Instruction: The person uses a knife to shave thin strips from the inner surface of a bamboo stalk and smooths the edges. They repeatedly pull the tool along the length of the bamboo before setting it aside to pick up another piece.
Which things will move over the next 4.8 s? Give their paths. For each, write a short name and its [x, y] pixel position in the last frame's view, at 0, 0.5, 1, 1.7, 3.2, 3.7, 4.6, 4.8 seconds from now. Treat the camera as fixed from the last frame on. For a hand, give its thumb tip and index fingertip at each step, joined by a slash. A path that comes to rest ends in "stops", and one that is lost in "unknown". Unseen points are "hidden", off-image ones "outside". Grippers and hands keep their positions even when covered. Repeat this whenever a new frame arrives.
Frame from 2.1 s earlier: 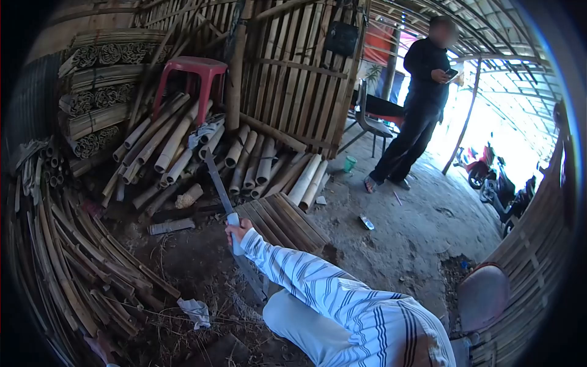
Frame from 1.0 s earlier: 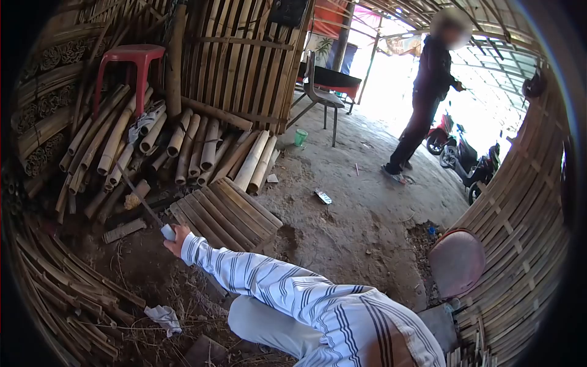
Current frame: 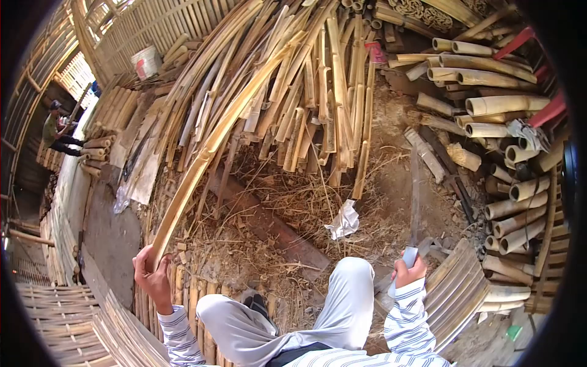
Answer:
long knife with gray handle: [415, 220] [416, 226] [416, 217] [421, 219] [263, 230] [239, 225] [248, 218] [215, 205]
long split bamboo strip: [213, 142] [188, 132] [175, 140] [97, 236] [127, 266] [119, 266] [124, 243] [126, 245]
left hand: [165, 258]/[150, 247] [106, 274]/[90, 267] [117, 241]/[90, 223] [50, 297]/[59, 292] unknown
right hand: [401, 260]/[402, 256] [401, 265]/[403, 260] [400, 260]/[402, 253] [406, 251]/[406, 255] [268, 243]/[280, 244] [256, 246]/[265, 249] [257, 240]/[263, 242] [237, 238]/[246, 237]

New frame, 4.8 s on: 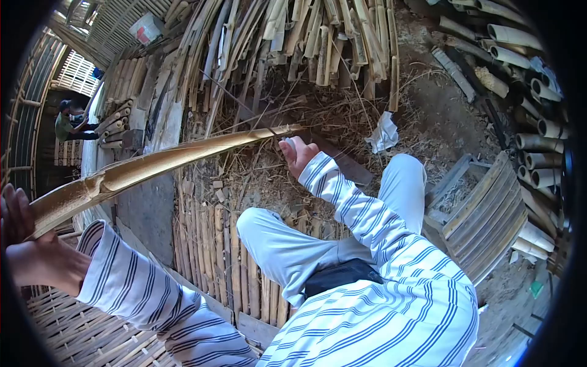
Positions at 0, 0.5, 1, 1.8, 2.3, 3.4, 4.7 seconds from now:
long knife with gray handle: [255, 114] [292, 99] [281, 117] [300, 94] [291, 122] [296, 123] [262, 93]
long split bamboo strip: [160, 162] [161, 157] [166, 157] [174, 138] [176, 136] [183, 131] [191, 129]
right hand: [283, 144]/[291, 145] [310, 129]/[316, 134] [299, 134]/[310, 139] [318, 122]/[323, 129] [304, 132]/[313, 136] [302, 137]/[313, 139] [294, 124]/[304, 124]

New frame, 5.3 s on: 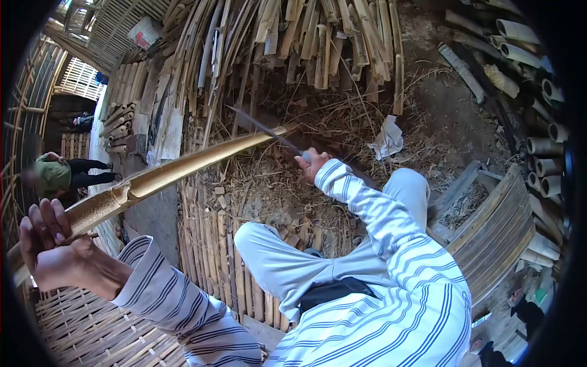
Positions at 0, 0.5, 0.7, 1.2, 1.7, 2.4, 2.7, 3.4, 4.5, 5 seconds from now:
long knife with gray handle: [277, 138] [305, 141] [321, 130] [287, 93] [203, 88] outside [319, 10] [282, 163] [332, 132] [206, 155]
long split bamboo strip: [174, 172] [140, 197] [133, 200] [127, 160] [97, 187] [241, 19] [265, 41] [198, 185] [122, 225] [105, 224]
left hand: [30, 232]/[36, 224] [30, 236]/[44, 255] [37, 231]/[53, 250] unknown
right hand: [300, 156]/[311, 151] [314, 159]/[326, 159] [327, 148]/[339, 150] [303, 153]/[323, 139] [234, 163]/[242, 126] [262, 83]/[281, 74] [255, 88]/[274, 85] [236, 187]/[244, 186] [330, 165]/[344, 160] [244, 202]/[257, 189]

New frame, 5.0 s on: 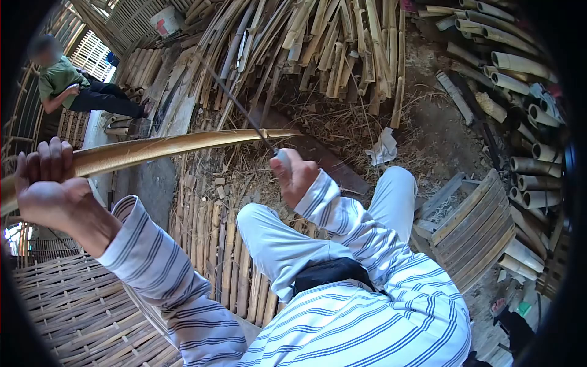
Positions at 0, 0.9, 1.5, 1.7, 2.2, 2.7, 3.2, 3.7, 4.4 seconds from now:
long knife with gray handle: [249, 119] [246, 123] [272, 127] [227, 126] [236, 127] [244, 133] [272, 121] [330, 132] [327, 85]
long split bamboo strip: [151, 149] [176, 128] [185, 136] [176, 130] [177, 135] [196, 133] [200, 123] [198, 123] [109, 124]
left hand: [24, 154]/[35, 169] [61, 123]/[70, 142] [63, 133]/[74, 149] [62, 124]/[72, 144] [64, 134]/[76, 148] [72, 133]/[80, 154] [69, 119]/[82, 128] [74, 130]/[80, 149] [86, 126]/[88, 140]
right hand: [277, 160]/[283, 157] [274, 149]/[286, 156] [289, 154]/[298, 158] [267, 162]/[275, 161] [267, 160]/[278, 160] [278, 163]/[288, 166] [292, 150]/[302, 153] [331, 146]/[339, 156] [314, 127]/[346, 135]

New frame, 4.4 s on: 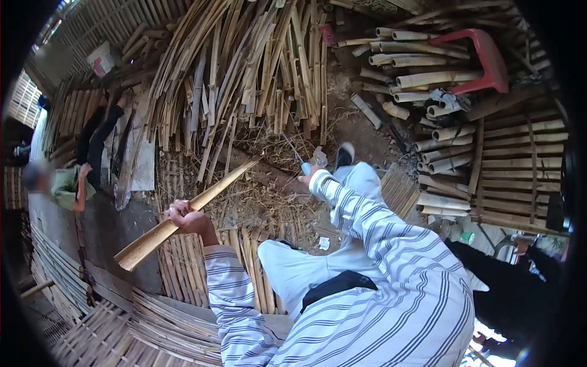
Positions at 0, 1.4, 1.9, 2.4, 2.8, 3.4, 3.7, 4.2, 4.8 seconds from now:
long knife with gray handle: [297, 154] [297, 117] [294, 169] [293, 175] [288, 183] [286, 188] [276, 171] [278, 178] [294, 152]
long split bamboo strip: [197, 203] [319, 211] [307, 228] [288, 220] [297, 221] [292, 225] [278, 229] [278, 234] [287, 220]
left hand: [170, 207]/[178, 216] [320, 257]/[330, 262] [296, 267]/[306, 270] [284, 270]/[295, 273] [302, 270]/[311, 273] [284, 273]/[295, 276] [260, 271]/[270, 270] [252, 264]/[254, 264] [252, 245]/[236, 244]
right hand: [297, 178]/[309, 177] [306, 131]/[313, 132] [310, 175]/[310, 167] [298, 179]/[302, 177] [300, 187]/[304, 182] [294, 193]/[295, 189] [289, 175]/[294, 178] [299, 179]/[304, 182] [316, 154]/[316, 163]

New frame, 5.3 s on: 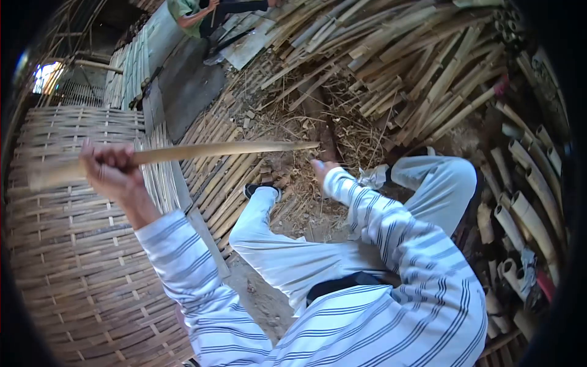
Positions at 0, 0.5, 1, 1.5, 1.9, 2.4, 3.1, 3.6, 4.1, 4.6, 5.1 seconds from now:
long knife with gray handle: [312, 154] [325, 157] [320, 154] [321, 160] [312, 145] [329, 119] [292, 113] [325, 147] [303, 147] [310, 142] [316, 141]
long split bamboo strip: [188, 151] [209, 154] [218, 156] [198, 148] [166, 156] [159, 157] [175, 142] [189, 138] [200, 142] [195, 146] [195, 153]
left hand: [86, 139]/[98, 163] [88, 156]/[96, 178] [90, 168]/[97, 187] [90, 159]/[94, 177] [96, 155]/[102, 150] [91, 196]/[84, 184] [57, 168]/[93, 151] [52, 178]/[93, 152] [61, 185]/[90, 164] [62, 193]/[89, 172] [85, 175]/[91, 192]
right hand: [310, 170]/[311, 164] [327, 168]/[328, 172] [318, 163]/[323, 168] [322, 166]/[327, 173] [322, 162]/[331, 172] [338, 141]/[344, 154] [311, 140]/[316, 151] [322, 156]/[325, 158] [303, 154]/[309, 153] [310, 155]/[314, 151] [314, 149]/[324, 150]

